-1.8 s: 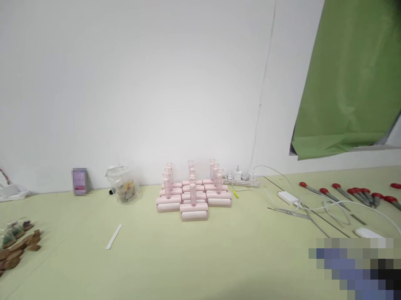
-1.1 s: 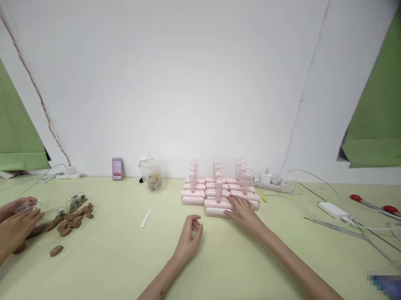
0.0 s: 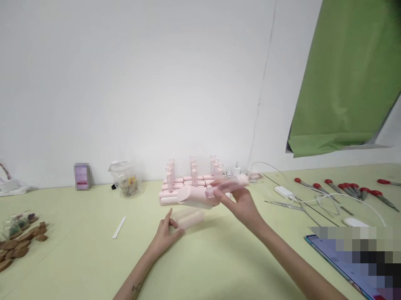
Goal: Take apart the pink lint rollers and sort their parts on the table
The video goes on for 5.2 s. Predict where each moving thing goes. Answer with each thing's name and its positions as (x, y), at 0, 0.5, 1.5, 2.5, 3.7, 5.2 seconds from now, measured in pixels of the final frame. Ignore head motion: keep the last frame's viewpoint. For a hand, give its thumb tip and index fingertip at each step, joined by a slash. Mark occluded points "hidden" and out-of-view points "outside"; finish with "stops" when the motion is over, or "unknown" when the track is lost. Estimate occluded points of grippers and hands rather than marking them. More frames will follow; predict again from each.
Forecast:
pink lint roller frame: (197, 196) (206, 271) (200, 263) (202, 256) (210, 255) (210, 255)
white adhesive roll: (195, 203) (194, 270) (192, 262) (191, 255) (151, 223) (152, 218)
translucent pink roller cover: (189, 220) (171, 243) stops
clear pink handle tube: (224, 187) (235, 281) (218, 263) hidden hidden hidden
pink heart-loop cap: (249, 178) (274, 292) hidden hidden hidden hidden
metal tweezers: (285, 206) (285, 206) (212, 235) (207, 239) (176, 217) (183, 192)
left hand: (182, 227)/(175, 211) (207, 248)/(206, 255) (205, 245)/(200, 239) (199, 238)/(197, 231) (157, 222)/(157, 215) (155, 225)/(155, 211)
right hand: (214, 194)/(211, 193) (272, 239)/(255, 223) (225, 239)/(216, 233) (217, 246)/(208, 238) (181, 218)/(185, 225) (182, 192)/(180, 198)

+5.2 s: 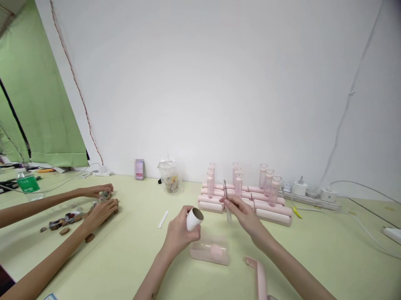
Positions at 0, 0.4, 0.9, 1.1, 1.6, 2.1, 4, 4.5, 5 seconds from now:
white adhesive roll: (194, 219) (207, 223) (209, 226) (211, 239) (204, 240) (206, 244) (188, 221) stops
translucent pink roller cover: (210, 253) (210, 253) (210, 253) (210, 253) (210, 253) (210, 253) (190, 230) stops
clear pink handle tube: hidden outside outside outside outside outside (263, 295) outside outside
pink heart-loop cap: hidden hidden hidden outside hidden hidden (270, 259) (295, 297) (292, 297)
metal tweezers: (227, 201) (221, 209) (217, 213) (261, 196) (281, 202) (288, 213) outside (285, 291) (284, 293)
left hand: (195, 226)/(195, 212) (214, 230)/(210, 212) (218, 235)/(214, 215) (219, 255)/(218, 228) (205, 243)/(203, 226) (205, 255)/(204, 225) (262, 289)/(262, 289) outside outside
right hand: (226, 200)/(223, 205) (218, 209)/(218, 214) (218, 207)/(219, 219) (270, 176)/(259, 187) (285, 175)/(273, 186) (283, 182)/(271, 197) outside (282, 292)/(273, 271) outside

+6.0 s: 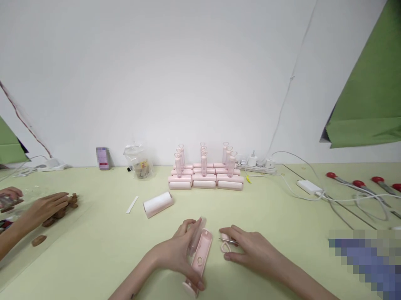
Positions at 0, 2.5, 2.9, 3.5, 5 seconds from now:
pink lint roller frame: (200, 258) (291, 215) stops
pink lint roller frame: (230, 179) (221, 210) (208, 218) (202, 196) (197, 235)
white adhesive roll: (230, 185) (222, 220) (210, 229) (199, 207) (186, 235)
translucent pink roller cover: (230, 187) (223, 224) (212, 232) (198, 215) (197, 208)
clear pink handle tube: (197, 235) (282, 210) stops
clear pink handle tube: (231, 167) (225, 197) (213, 205) (225, 187) (221, 233)
pink heart-loop cap: (225, 243) (301, 217) stops
pink heart-loop cap: (232, 155) (227, 183) (214, 190) (242, 177) (241, 231)
metal tweezers: (229, 242) (228, 208) (218, 216) (223, 183) (254, 233)
right hand: (230, 253)/(221, 234) (234, 215)/(230, 209) (222, 228)/(217, 213) (212, 189)/(212, 190) (246, 217)/(236, 215)

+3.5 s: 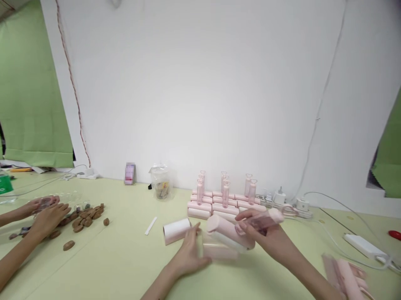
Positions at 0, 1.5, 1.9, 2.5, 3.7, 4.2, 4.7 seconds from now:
pink lint roller frame: (231, 228) (223, 274) (216, 267) (217, 263) hidden hidden (234, 292)
white adhesive roll: (228, 241) (211, 274) (204, 264) (205, 261) hidden hidden (218, 292)
translucent pink roller cover: (220, 252) (222, 241) stops
clear pink handle tube: (257, 223) (253, 281) (245, 281) (244, 275) hidden hidden hidden
pink heart-loop cap: (276, 216) (280, 284) (273, 293) (272, 282) hidden hidden hidden
metal tweezers: (252, 218) (293, 293) hidden hidden hidden hidden (265, 287)
left hand: (209, 256)/(201, 224) (225, 268)/(222, 266) (217, 262)/(213, 258) (220, 260)/(213, 250) outside unknown
right hand: (240, 224)/(239, 224) (281, 266)/(267, 262) unknown

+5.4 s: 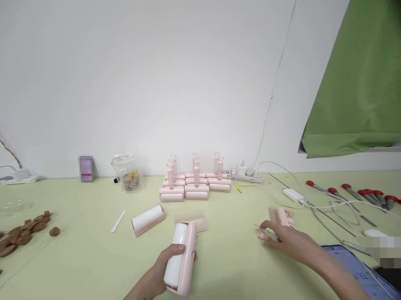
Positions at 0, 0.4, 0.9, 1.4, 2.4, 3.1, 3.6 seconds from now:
pink lint roller frame: (188, 258) (191, 261) (191, 257) (204, 258) (196, 255) (201, 239) (211, 228)
white adhesive roll: (176, 254) (179, 257) (178, 256) (189, 257) (184, 254) (191, 251) (203, 229)
clear pink handle tube: hidden hidden hidden (220, 265) (216, 255) hidden hidden
metal tweezers: (267, 232) (236, 226) (234, 229) (232, 231) (221, 226) (210, 246) (216, 225)
left hand: (184, 246)/(193, 256) (186, 252)/(202, 259) (183, 245)/(206, 258) (195, 262)/(212, 257) (194, 247)/(189, 232) (199, 253)/(197, 238) (212, 229)/(204, 226)
right hand: (272, 238)/(268, 235) (235, 232)/(239, 241) (264, 266)/(254, 264) (225, 244)/(227, 248) (226, 231)/(224, 236) (219, 252)/(204, 232) (227, 237)/(212, 217)

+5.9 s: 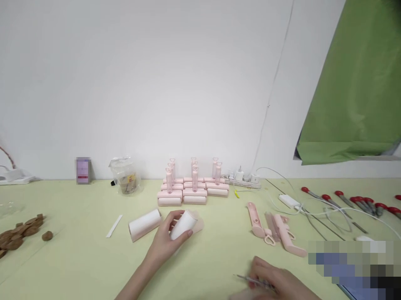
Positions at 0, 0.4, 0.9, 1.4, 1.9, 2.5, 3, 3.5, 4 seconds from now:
white adhesive roll: (182, 226) (178, 247) (173, 232) (172, 232) (169, 229) (190, 209) (189, 210) (178, 235) (152, 235)
translucent pink roller cover: (196, 223) (196, 223) (196, 223) (196, 223) (196, 223) (196, 223) (196, 223) (180, 247) (153, 244)
clear pink handle tube: hidden (212, 265) (212, 265) (212, 265) (212, 265) (212, 265) (212, 265) (212, 265) (225, 239)
metal tweezers: hidden (222, 246) (200, 226) (196, 228) (209, 206) (203, 193) (227, 175) (242, 195) hidden
left hand: (189, 229)/(183, 214) (181, 233)/(179, 224) (180, 232)/(175, 219) (178, 234)/(175, 221) (177, 226)/(171, 215) (197, 213)/(192, 197) (194, 215)/(190, 201) (176, 242)/(180, 224) (196, 266)/(200, 241)

